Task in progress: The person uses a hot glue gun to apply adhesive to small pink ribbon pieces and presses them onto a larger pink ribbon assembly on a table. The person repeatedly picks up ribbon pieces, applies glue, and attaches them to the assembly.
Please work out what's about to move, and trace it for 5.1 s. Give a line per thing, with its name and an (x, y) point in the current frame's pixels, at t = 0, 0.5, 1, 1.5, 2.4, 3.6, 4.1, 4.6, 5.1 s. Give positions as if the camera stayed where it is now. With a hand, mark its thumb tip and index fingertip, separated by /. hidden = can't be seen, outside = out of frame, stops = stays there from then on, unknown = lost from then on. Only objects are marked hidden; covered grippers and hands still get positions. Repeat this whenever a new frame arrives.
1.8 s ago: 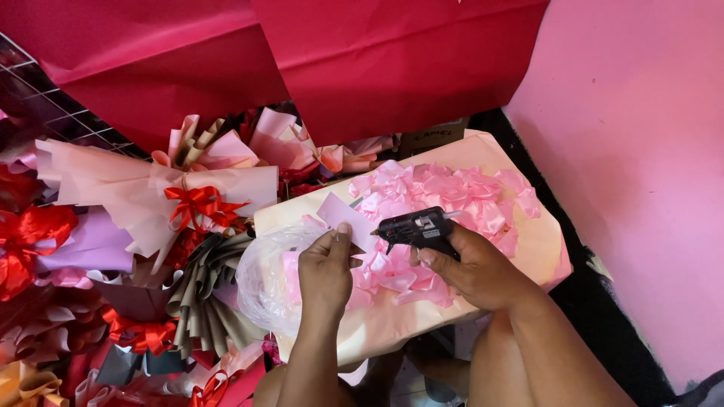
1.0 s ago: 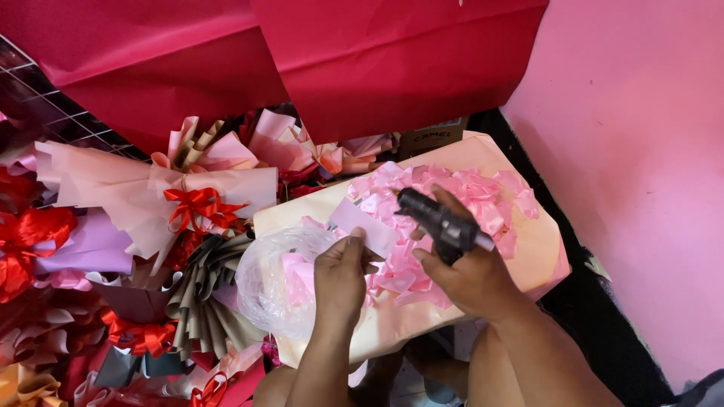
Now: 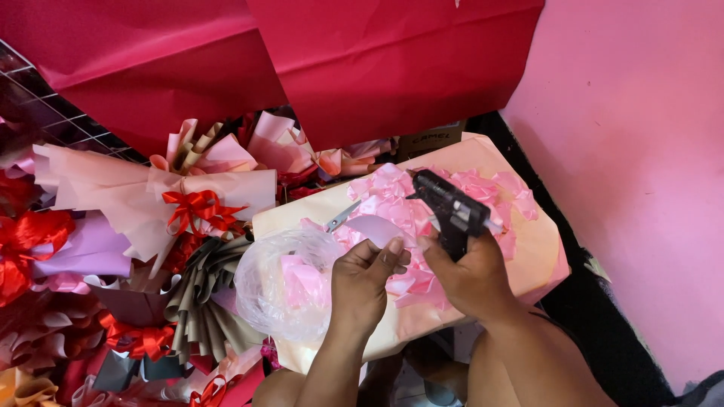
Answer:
black hot glue gun: (450, 206) (439, 202) (447, 198) (439, 221) (446, 200) (424, 230) (456, 193) stops
small pink ribbon piece: (381, 232) (385, 231) (409, 257) (399, 272) (410, 254) (362, 232) (372, 230) (420, 258) (408, 256)
left hand: (399, 242)/(402, 252) (390, 236)/(402, 251) (410, 262)/(380, 287) (396, 268)/(419, 265) (416, 259)/(422, 261) (345, 226)/(357, 220) (358, 235)/(367, 232) (420, 258)/(427, 250) (403, 247)/(411, 248)
right hand: (425, 242)/(429, 227) (419, 241)/(423, 229) (425, 245)/(426, 225) (426, 253)/(418, 247) (427, 239)/(429, 232) (428, 251)/(415, 236) (451, 211)/(446, 214) (433, 236)/(438, 227) (427, 240)/(430, 225)

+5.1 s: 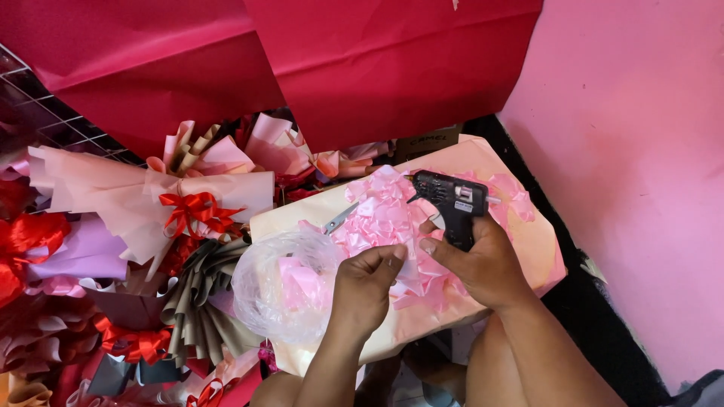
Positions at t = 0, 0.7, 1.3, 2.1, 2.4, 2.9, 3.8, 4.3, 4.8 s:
black hot glue gun: (451, 198) (434, 219) (442, 203) (406, 250) (430, 234) (442, 228) (451, 206) (448, 206) (531, 176)
small pink ribbon piece: (406, 258) (410, 256) (414, 250) (381, 250) (387, 233) (402, 234) (401, 237) (396, 238) hidden
left hand: (401, 250)/(409, 250) (416, 260)/(419, 250) (413, 250)/(425, 245) (371, 242)/(391, 260) (389, 241)/(399, 238) (404, 250)/(415, 260) (409, 252)/(415, 257) (394, 248)/(371, 256) (412, 237)/(400, 212)
right hand: (425, 242)/(428, 227) (423, 251)/(414, 252) (428, 237)/(435, 240) (396, 269)/(409, 219) (407, 256)/(428, 209) (417, 247)/(423, 229) (419, 246)/(419, 246) (422, 236)/(432, 252) (524, 189)/(511, 190)

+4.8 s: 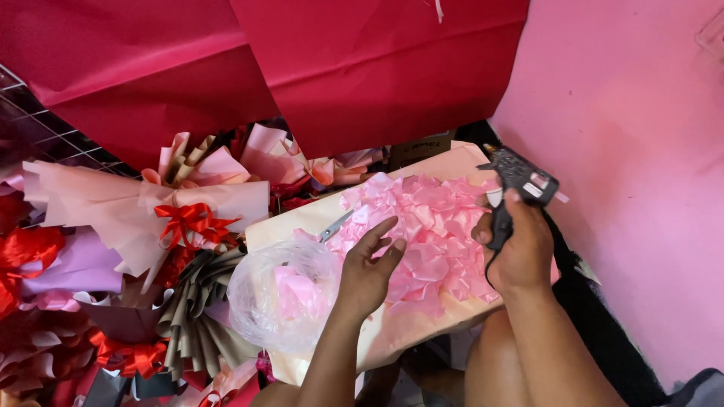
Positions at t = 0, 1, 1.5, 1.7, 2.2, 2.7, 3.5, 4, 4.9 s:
black hot glue gun: (519, 180) (440, 205) (429, 222) (453, 207) (437, 225) (427, 232) (439, 214) (425, 219) (461, 191)
left hand: (405, 242)/(394, 218) (398, 221)/(401, 209) (361, 218)/(388, 227) (402, 237)/(402, 214) (374, 233)/(413, 249) (374, 234)/(402, 249) (387, 246)/(404, 253) (380, 246)/(391, 262) (491, 392)/(488, 394)
right hand: (513, 192)/(501, 194) (434, 227)/(424, 235) (403, 246)/(384, 253) (418, 232)/(427, 244) (396, 246)/(421, 205) (396, 253)/(444, 212) (397, 246)/(404, 261) (389, 253)/(396, 263) (481, 211)/(435, 192)

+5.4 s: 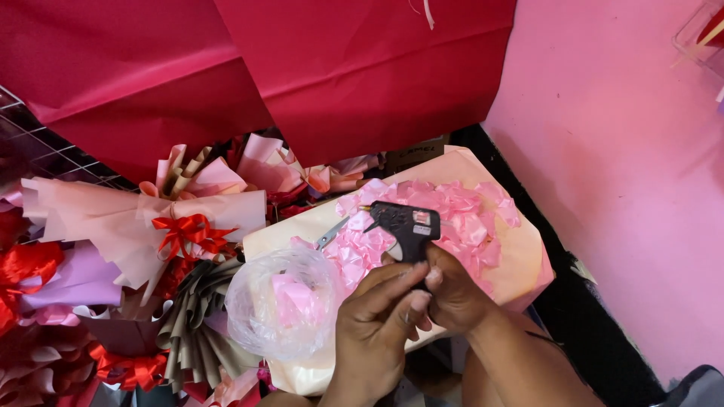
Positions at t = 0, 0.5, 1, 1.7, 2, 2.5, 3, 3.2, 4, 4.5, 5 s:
black hot glue gun: (407, 225) (383, 241) (387, 240) (469, 186) (466, 189) (521, 179) (482, 194) (467, 197) (442, 206) (441, 207) (446, 203)
clear plastic bag of ribbon pieces: (284, 303) (284, 303) (284, 303) (284, 303) (284, 303) (284, 303) (284, 303) (284, 303) (284, 303) (295, 286) (313, 281)
small pink ribbon piece: hidden hidden hidden hidden hidden hidden hidden hidden hidden (284, 288) (309, 293)
left hand: (422, 297)/(425, 273) (386, 290)/(397, 280) (303, 266)/(323, 274) (451, 406)/(470, 396) (408, 312)/(396, 327) (375, 267)/(367, 237) (360, 252)/(335, 213) (327, 251)/(319, 214) (295, 291)/(268, 293) (261, 274)/(266, 280) (285, 278)/(281, 286)
right hand: (435, 277)/(401, 289) (402, 285)/(382, 279) (397, 285)/(376, 276) (493, 192)/(449, 187) (484, 191)/(445, 189) (497, 195)/(494, 195) (464, 210)/(468, 210) (455, 214)/(448, 224) (434, 224)/(431, 225) (433, 225)/(432, 225) (423, 231)/(439, 234)

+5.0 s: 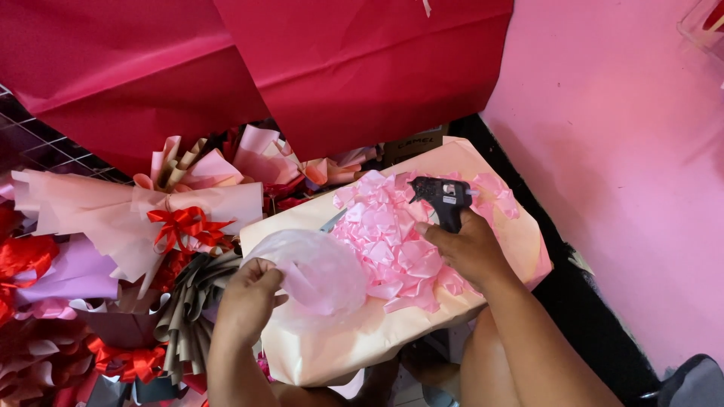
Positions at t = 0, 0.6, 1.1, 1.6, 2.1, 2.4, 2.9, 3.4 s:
black hot glue gun: (443, 196) (453, 189) (445, 192) (435, 196) (433, 197) (433, 197) (439, 193) (425, 201)
clear plastic bag of ribbon pieces: (305, 277) (302, 250) (295, 257) (296, 260) (304, 257) (295, 254) stops
small pink ribbon piece: (305, 287) (306, 259) (297, 268) (295, 272) (300, 272) (297, 276) (316, 252) (396, 258)
left hand: (280, 272)/(276, 280) (311, 266)/(294, 275) (298, 289)/(279, 276) (302, 280)/(279, 279) (297, 281)/(286, 289) (287, 276)/(269, 264) (314, 259)/(305, 250) (399, 263)/(381, 233)
right hand: (420, 225)/(436, 227) (434, 233)/(436, 226) (428, 233)/(431, 228) (424, 238)/(427, 234) (421, 238)/(425, 233) (421, 236)/(426, 234) (424, 239)/(429, 233) (399, 243)/(409, 238)

